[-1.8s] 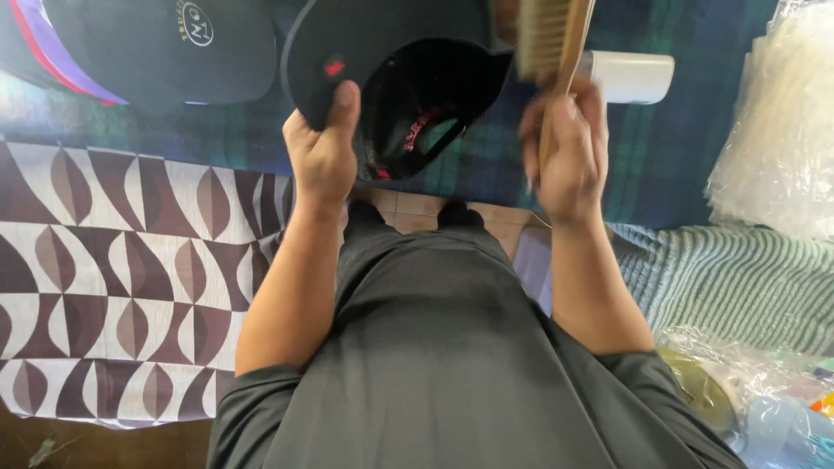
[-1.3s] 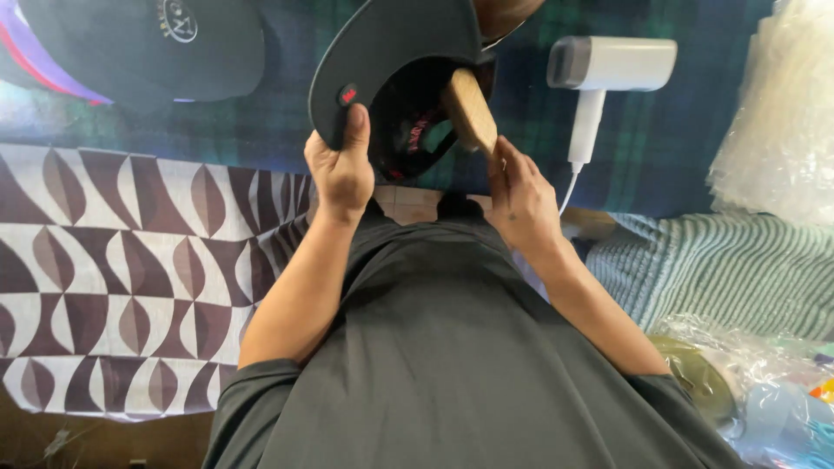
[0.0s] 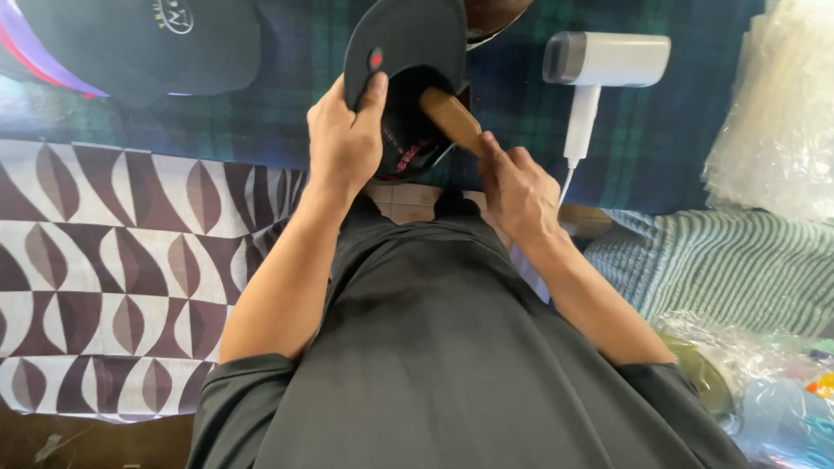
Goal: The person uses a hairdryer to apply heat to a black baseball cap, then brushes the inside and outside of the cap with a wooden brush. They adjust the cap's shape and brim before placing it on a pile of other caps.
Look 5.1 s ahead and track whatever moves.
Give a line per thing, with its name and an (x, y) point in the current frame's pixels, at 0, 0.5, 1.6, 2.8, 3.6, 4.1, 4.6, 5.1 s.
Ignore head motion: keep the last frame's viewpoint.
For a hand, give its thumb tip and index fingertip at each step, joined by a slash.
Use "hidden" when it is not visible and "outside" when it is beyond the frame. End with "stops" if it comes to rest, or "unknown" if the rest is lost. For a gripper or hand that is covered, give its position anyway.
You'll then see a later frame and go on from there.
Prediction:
black baseball cap with red embroidery: (409, 81) (396, 110) (382, 93) (403, 89) (430, 64) (414, 78) (415, 80) (424, 81)
wooden brush: (463, 128) (431, 139) (421, 125) (437, 118) (430, 127) (402, 184) (400, 166) (475, 118)
left hand: (380, 78)/(373, 116) (390, 61)/(377, 91) (338, 141)/(336, 125) (361, 123)/(367, 131) (397, 40)/(375, 81) (362, 87)/(369, 85) (369, 128)/(367, 129) (371, 107)/(377, 116)
right hand: (485, 165)/(487, 132) (471, 159)/(460, 141) (441, 176)/(444, 150) (455, 166)/(450, 139) (467, 156)/(447, 133) (435, 201)/(421, 186) (420, 199)/(415, 181) (493, 170)/(493, 150)

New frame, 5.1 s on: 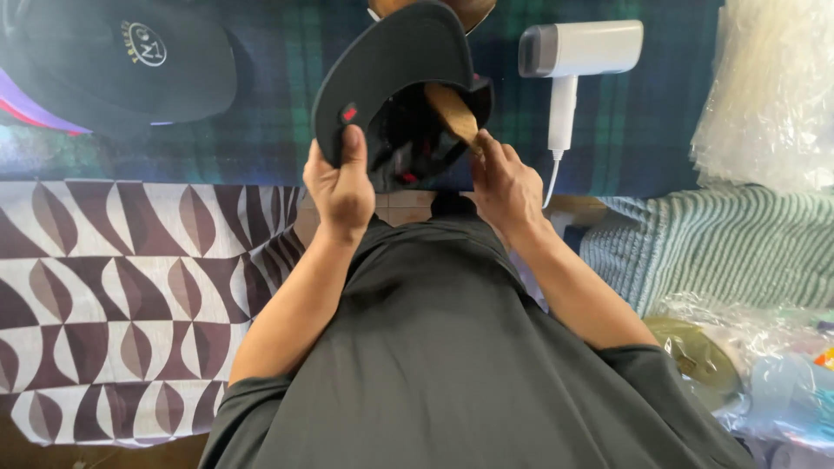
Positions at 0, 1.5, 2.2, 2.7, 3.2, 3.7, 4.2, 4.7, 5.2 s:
black baseball cap with red embroidery: (397, 91) (414, 68) (332, 68) (386, 175) (354, 119) (377, 96) (318, 118) (343, 144) (344, 157)
wooden brush: (459, 120) (455, 110) (533, 110) (457, 34) (515, 130) (378, 115) (368, 138) (389, 142) (400, 109)
left hand: (348, 122)/(355, 129) (364, 117)/(360, 82) (275, 49)/(286, 48) (436, 125)/(452, 103) (379, 211)/(370, 179) (350, 196)/(346, 197) (298, 185)/(283, 176) (296, 169)/(278, 157) (290, 124)/(287, 95)
right hand: (481, 170)/(480, 150) (471, 150)/(476, 124) (519, 163)/(535, 172) (470, 130)/(498, 111) (441, 197)/(477, 192) (412, 159)/(404, 145) (405, 178)/(402, 155) (423, 175)/(426, 148) (429, 148)/(427, 117)

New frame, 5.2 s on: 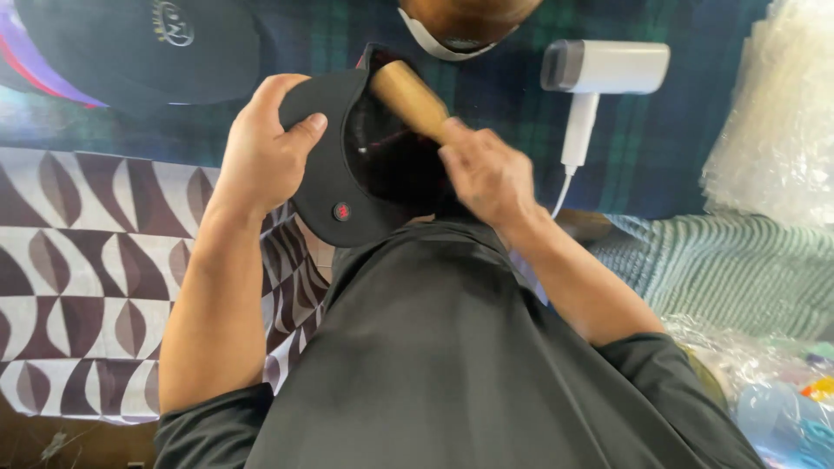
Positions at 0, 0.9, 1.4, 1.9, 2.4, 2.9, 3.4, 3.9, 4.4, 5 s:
black baseball cap with red embroidery: (365, 154) (394, 137) (404, 163) (387, 99) (337, 82) (335, 80) (428, 76) (381, 67) (355, 90) (369, 90)
wooden brush: (422, 109) (403, 210) (454, 59) (532, 37) (355, 161) (449, 101) (403, 174) (383, 183) (452, 134) (521, 127)
left hand: (315, 116)/(315, 87) (334, 119)/(351, 109) (398, 132)/(444, 100) (332, 101)/(310, 150) (310, 135)/(303, 124) (284, 98)/(286, 90) (403, 46)/outside (367, 155)/(365, 110) (308, 112)/(302, 97) (275, 94)/(279, 83)
right hand: (447, 151)/(448, 120) (434, 226)/(422, 202) (447, 151)/(465, 126) (481, 59)/(504, 44) (387, 184)/(372, 179) (475, 145)/(474, 118) (435, 191)/(420, 159) (406, 201)/(391, 183) (477, 176)/(479, 150) (512, 154)/(526, 143)

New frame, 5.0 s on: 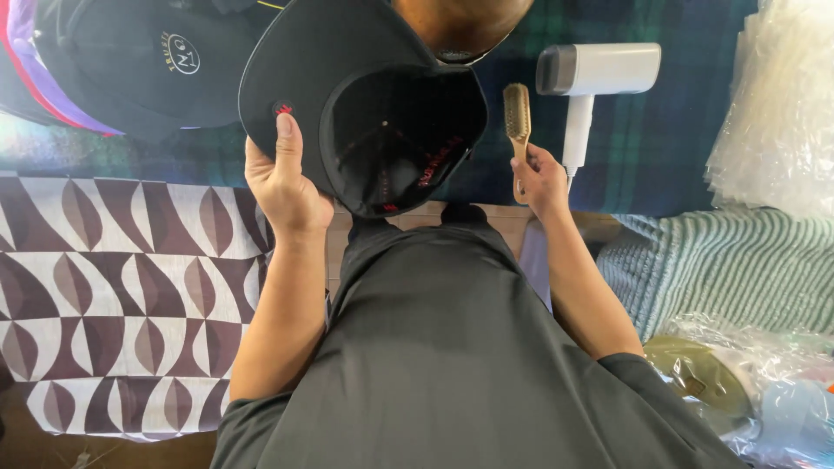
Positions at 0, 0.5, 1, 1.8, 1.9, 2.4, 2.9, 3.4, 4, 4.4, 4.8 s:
black baseball cap with red embroidery: (365, 107) (385, 121) (410, 156) (412, 147) (408, 150) (427, 149) (424, 150) (425, 152) (429, 154) stops
wooden brush: (519, 133) (520, 116) stops
white cardboard cap insert: (459, 64) (459, 64) (459, 64) (470, 69) (477, 68) (559, 106) (421, 156) (406, 154) (422, 154) (426, 154) (416, 148)
left hand: (277, 116)/(280, 105) (303, 158)/(305, 155) (377, 226)/(336, 203) (351, 148)/(346, 147) (349, 149)/(348, 147) (368, 130)/(368, 130) (365, 129)/(373, 129) (374, 149)/(372, 133) (389, 147)/(381, 141) (382, 133)/(387, 132) (380, 177)/(386, 182)
right hand: (512, 160)/(525, 148) (485, 173)/(498, 140) (476, 142)/(459, 119) (486, 100)/(489, 97) (494, 101)/(495, 99) (610, 116)/(639, 116) (452, 142)/(423, 137) (449, 167)/(448, 152) (461, 147)/(432, 132) (454, 143)/(435, 131) (451, 153)/(445, 152)

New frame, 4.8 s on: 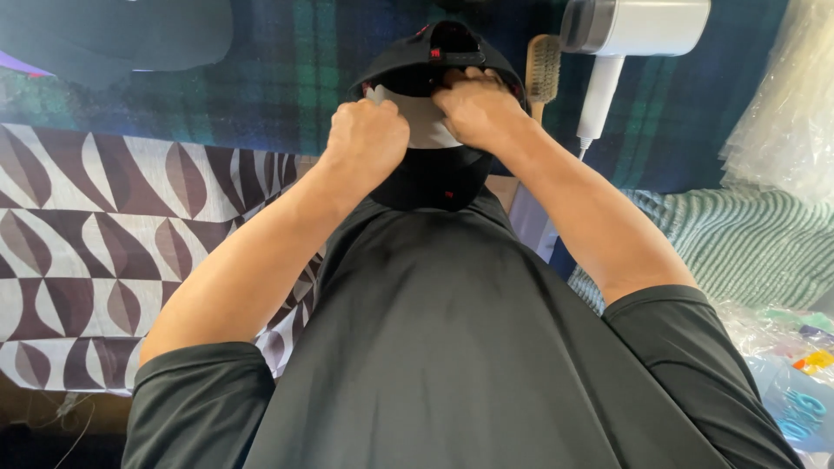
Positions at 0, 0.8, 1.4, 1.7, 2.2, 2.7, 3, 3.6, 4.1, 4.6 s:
white cardboard cap insert: (422, 122) (426, 124) (429, 126) (424, 125) (426, 116) (427, 118) (438, 124) (431, 142) (418, 137) (420, 135)
left hand: (374, 140)/(380, 147) (387, 144)/(391, 152) (410, 160)/(406, 155) (411, 172)/(404, 160) (414, 167)/(409, 169) (386, 152)/(396, 165) (386, 154)/(404, 168) (411, 132)/(397, 150) (354, 120)/(340, 85) (363, 117)/(351, 82)
right hand: (455, 116)/(447, 113) (456, 148)/(448, 154) (456, 146)/(460, 150) (448, 164)/(453, 154) (464, 169)/(478, 162) (468, 115)/(464, 111) (474, 113)/(444, 108) (405, 132)/(414, 127) (389, 146)/(375, 105) (397, 135)/(379, 106)

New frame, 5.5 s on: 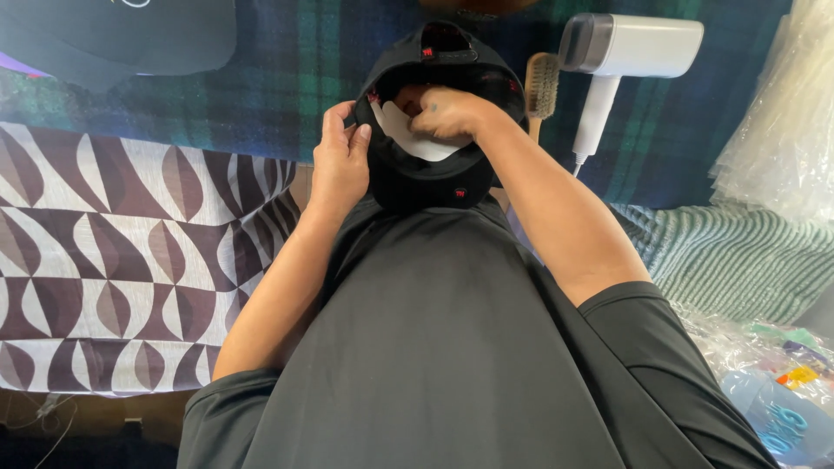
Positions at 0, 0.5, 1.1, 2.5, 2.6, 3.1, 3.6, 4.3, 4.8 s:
black baseball cap with red embroidery: (437, 115) (437, 113) (433, 118) (430, 118) (427, 116) (428, 109) (438, 101) (443, 105) (453, 96)
white cardboard cap insert: (414, 141) (417, 145) (439, 151) (426, 147) (426, 146) (443, 136) (432, 125) (441, 127) (439, 120)
left hand: (364, 128)/(357, 109) (362, 131)/(354, 110) (408, 150)/(413, 156) (381, 136)/(382, 144) (409, 145)/(383, 144) (408, 116)/(400, 132) (392, 145)/(363, 109) (387, 133)/(367, 115) (375, 132)/(349, 78)
right hand: (416, 128)/(393, 116) (410, 147)/(415, 139) (464, 140)/(451, 146) (451, 152)/(453, 151) (460, 141)/(447, 146) (453, 156)/(467, 151) (474, 155)/(485, 136) (501, 140)/(504, 150) (488, 142)/(550, 113)

